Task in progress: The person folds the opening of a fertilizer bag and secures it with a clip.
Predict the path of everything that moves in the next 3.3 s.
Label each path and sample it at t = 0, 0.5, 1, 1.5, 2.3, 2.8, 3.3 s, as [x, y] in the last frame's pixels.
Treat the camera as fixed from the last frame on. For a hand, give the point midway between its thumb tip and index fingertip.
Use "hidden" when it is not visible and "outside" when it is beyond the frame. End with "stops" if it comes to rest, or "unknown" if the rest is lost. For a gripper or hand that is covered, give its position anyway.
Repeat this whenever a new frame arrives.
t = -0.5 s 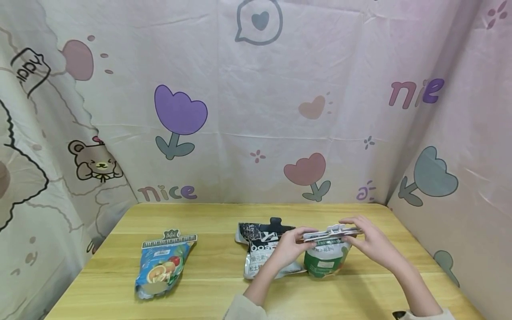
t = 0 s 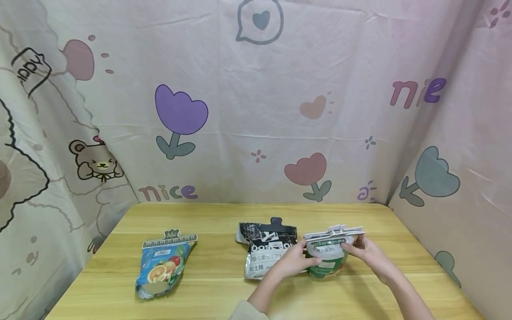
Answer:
green and white fertilizer bag with clip: [329, 252] [331, 252] [343, 252] [357, 254] [347, 242] [344, 249] hidden
left hand: [315, 254] [316, 255] [329, 255] [343, 258] [334, 250] [338, 259] unknown
right hand: [341, 241] [338, 254] [350, 254] [364, 256] [357, 243] [353, 246] unknown

